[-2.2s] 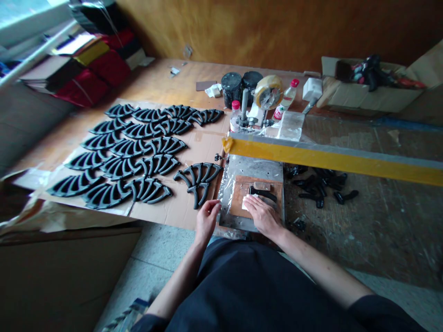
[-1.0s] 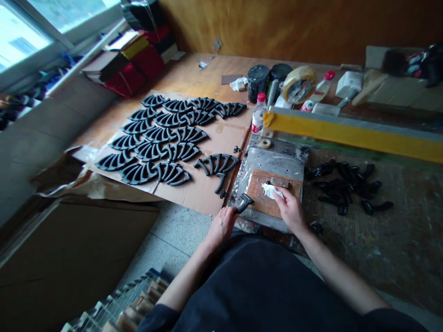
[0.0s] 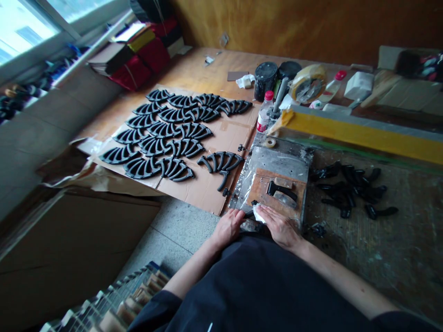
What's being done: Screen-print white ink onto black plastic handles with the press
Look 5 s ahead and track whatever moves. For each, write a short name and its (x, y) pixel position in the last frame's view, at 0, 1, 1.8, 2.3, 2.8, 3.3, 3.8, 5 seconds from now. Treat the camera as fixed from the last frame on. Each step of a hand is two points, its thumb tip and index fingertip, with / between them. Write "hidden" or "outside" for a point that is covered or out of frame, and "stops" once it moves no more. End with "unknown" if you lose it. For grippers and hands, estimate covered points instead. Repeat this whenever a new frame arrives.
white wiping cloth: (258, 213) (299, 202) (295, 196) (268, 210) (276, 217) (291, 216) (304, 194) (343, 200)
black plastic handle: (282, 191) (282, 191) (282, 191) (282, 191) (282, 191) (282, 191) (282, 191) (301, 198)
black plastic handle: (249, 212) (260, 200) (256, 197) (256, 197) (256, 197) (256, 197) (254, 191) (298, 192)
black plastic handle: (224, 181) (224, 181) (243, 194) (266, 223) (266, 218) (268, 214) (257, 200) (288, 191)
left hand: (245, 220)/(244, 222) (256, 204)/(254, 204) (242, 201)/(240, 199) (262, 226)/(261, 227) (261, 226)/(262, 227) (263, 223)/(262, 221) (257, 206)/(253, 202) (306, 205)/(295, 194)
right hand: (267, 219)/(254, 207) (307, 202)/(301, 199) (298, 200)/(295, 195) (278, 222)/(265, 210) (282, 222)/(268, 211) (298, 219)/(286, 215) (313, 196)/(306, 192) (351, 205)/(341, 201)

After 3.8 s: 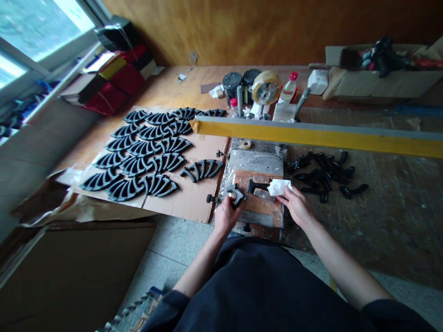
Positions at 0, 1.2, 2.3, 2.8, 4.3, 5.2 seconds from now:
white wiping cloth: (279, 187) (306, 186) (272, 184) (234, 195) (255, 196) (314, 176)
black plastic handle: (259, 186) (274, 191) hidden hidden hidden hidden
black plastic handle: (234, 193) (269, 186) hidden hidden hidden hidden
black plastic handle: (238, 200) (261, 186) hidden hidden hidden hidden
black plastic handle: (217, 169) (217, 169) (214, 166) (232, 207) (238, 206) hidden
left hand: (239, 206)/(235, 203) (277, 197)/(269, 188) (213, 173)/(212, 171) (229, 213)/(230, 209) (232, 213)/(233, 210) (226, 167)/(226, 164)
right hand: (286, 187)/(281, 185) (312, 189)/(305, 187) (274, 182)/(276, 181) (242, 201)/(231, 193) (251, 200)/(254, 192) (317, 180)/(316, 176)

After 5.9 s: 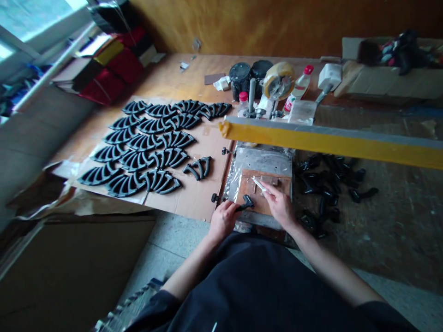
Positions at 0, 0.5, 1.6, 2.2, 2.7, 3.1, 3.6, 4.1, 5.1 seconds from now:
white wiping cloth: (260, 184) (246, 206) (273, 197) (328, 184) (295, 180) (272, 183) (271, 181) (248, 206) (242, 195)
black plastic handle: (245, 204) (238, 210) (248, 206) (307, 204) hidden hidden hidden hidden hidden
black plastic handle: (206, 167) (206, 167) (206, 167) (206, 167) (206, 163) (228, 188) (239, 204) (234, 211) (235, 208)
left hand: (239, 211)/(240, 207) (239, 213)/(240, 212) (243, 214)/(244, 209) (293, 210)/(297, 200) (210, 170)/(205, 167) (227, 195)/(225, 192) (237, 212)/(236, 208) stops
right hand: (263, 191)/(258, 182) (255, 214)/(242, 204) (273, 199)/(274, 197) (324, 185)/(328, 186) (299, 184)/(296, 180) (277, 183)/(274, 180) (278, 182)/(276, 184) (247, 205)/(245, 196) (252, 201)/(242, 196)

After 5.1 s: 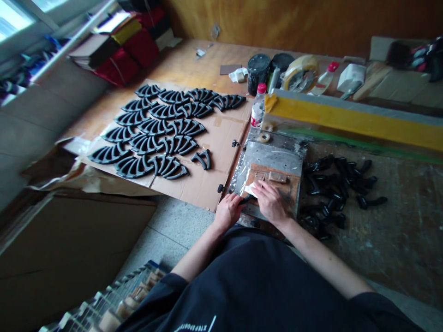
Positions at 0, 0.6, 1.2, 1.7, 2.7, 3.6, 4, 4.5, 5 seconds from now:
white wiping cloth: (251, 188) (249, 194) (279, 192) (315, 180) (247, 189) (250, 193) (280, 208) (309, 195) (293, 193)
black plastic handle: (207, 159) (207, 159) (207, 159) (207, 159) (246, 201) (247, 203) (251, 198) (284, 200) hidden
left hand: (243, 205)/(243, 202) (243, 204)/(243, 204) (242, 205)/(242, 201) (252, 172)/(253, 166) (244, 206)/(244, 206) (244, 207)/(243, 207) (244, 207)/(244, 204) (277, 207)/(278, 198) (205, 164)/(199, 163)
right hand: (260, 195)/(251, 189) (254, 202)/(247, 191) (282, 192)/(278, 196) (325, 184)/(315, 179) (258, 198)/(247, 189) (262, 205)/(248, 195) (284, 207)/(276, 203) (319, 199)/(313, 192) (302, 196)/(296, 191)

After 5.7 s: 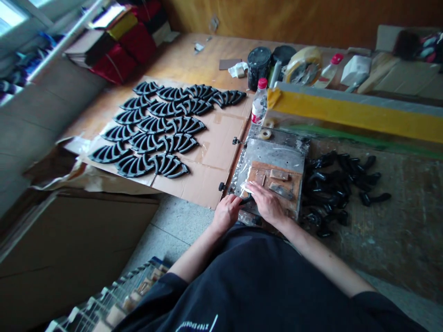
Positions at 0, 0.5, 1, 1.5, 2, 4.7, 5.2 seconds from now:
white wiping cloth: (246, 186) (245, 189) (246, 190) (291, 210) (325, 210) hidden hidden
black plastic handle: (245, 199) (244, 200) (243, 200) (247, 196) (301, 215) (280, 191) (270, 181)
left hand: (241, 205)/(242, 203) (242, 205)/(241, 205) (241, 205)/(241, 205) (241, 205)/(242, 202) (294, 218)/(297, 216) (251, 182)/(249, 178) (254, 145)/(254, 140)
right hand: (255, 194)/(244, 184) (258, 201)/(246, 190) (257, 201)/(244, 191) (301, 208)/(291, 201) (324, 213)/(320, 201) (285, 190)/(288, 192) (265, 186)/(263, 173)

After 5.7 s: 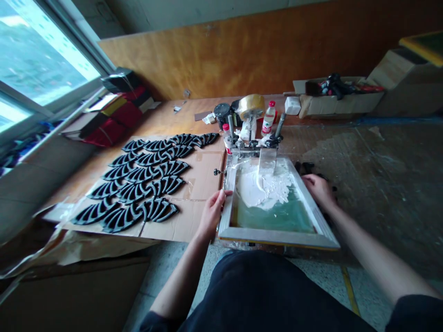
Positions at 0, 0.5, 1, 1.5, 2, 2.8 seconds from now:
screen printing frame with yellow tape: (273, 201) (264, 201) (261, 200) (261, 199) (261, 198) (298, 145)
ink-covered squeegee: (267, 161) (261, 173) (258, 186) (253, 199) (255, 206) hidden
left hand: (224, 191)/(232, 192) (233, 205)/(231, 198) (234, 205)/(231, 198) (234, 207)/(232, 199) (235, 206)/(231, 200) (213, 151)/(229, 152)

